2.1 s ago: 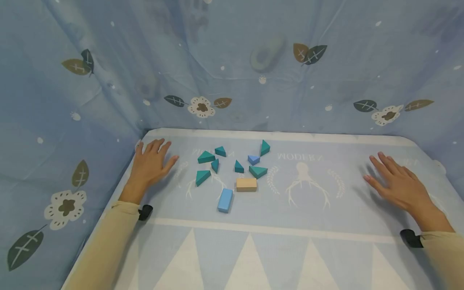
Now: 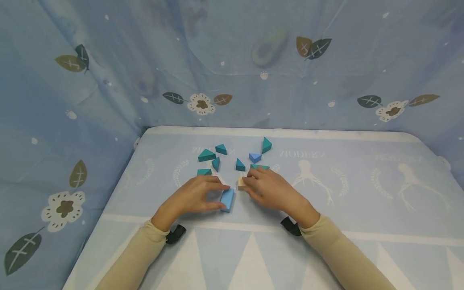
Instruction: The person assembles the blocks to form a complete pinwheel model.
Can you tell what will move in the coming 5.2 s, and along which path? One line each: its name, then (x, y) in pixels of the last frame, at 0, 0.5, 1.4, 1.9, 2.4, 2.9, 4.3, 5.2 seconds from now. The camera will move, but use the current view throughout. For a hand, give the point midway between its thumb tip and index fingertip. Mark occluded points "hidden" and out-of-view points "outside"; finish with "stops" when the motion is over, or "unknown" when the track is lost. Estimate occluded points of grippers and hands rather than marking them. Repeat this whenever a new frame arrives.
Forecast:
natural wood rectangular block: (243, 184) (241, 183) (239, 181) (239, 179) (237, 179) (234, 179) stops
right hand: (242, 187) (241, 190) (240, 188) (239, 189) (239, 190) (237, 192) (237, 191) (246, 174)

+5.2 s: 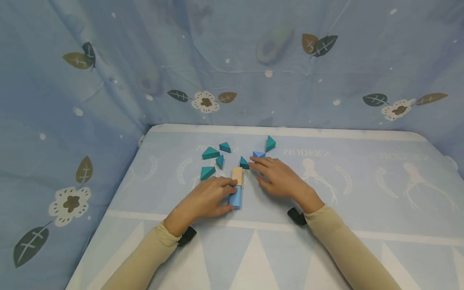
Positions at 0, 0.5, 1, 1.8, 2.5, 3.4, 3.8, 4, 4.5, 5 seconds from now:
right hand: (250, 172) (245, 165) (242, 167) (238, 169) (237, 170) (236, 170) (237, 170) (237, 170) (255, 159) (258, 164)

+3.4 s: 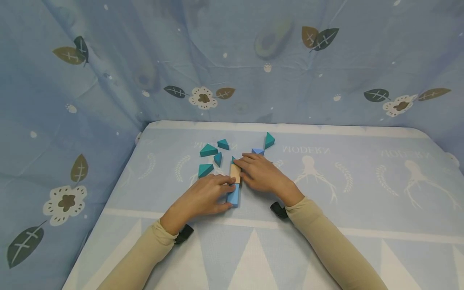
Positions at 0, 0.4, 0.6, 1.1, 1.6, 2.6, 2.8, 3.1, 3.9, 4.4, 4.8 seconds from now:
right hand: (235, 168) (235, 168) (235, 168) (254, 157) (257, 161) (251, 157) stops

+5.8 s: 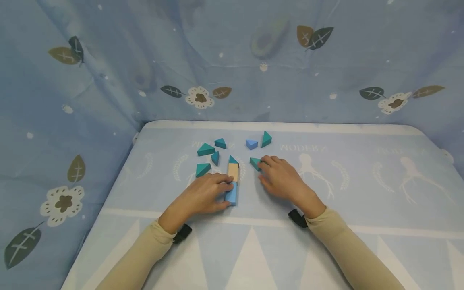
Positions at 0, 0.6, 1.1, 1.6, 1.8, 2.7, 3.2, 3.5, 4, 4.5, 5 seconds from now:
large teal triangular block: (255, 164) (253, 162) (251, 161) (251, 161) (250, 160) (249, 160) (248, 160) (246, 158) (243, 157) stops

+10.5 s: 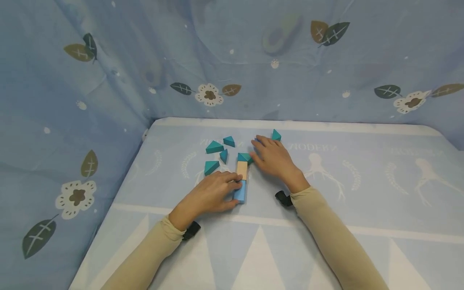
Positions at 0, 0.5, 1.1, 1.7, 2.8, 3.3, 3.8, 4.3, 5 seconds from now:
small light blue triangular block: (257, 141) (256, 143) (255, 143) (251, 145) (248, 147) (246, 150) (243, 151) stops
right hand: (249, 147) (250, 149) (250, 149) (246, 152) (246, 152) (243, 154) stops

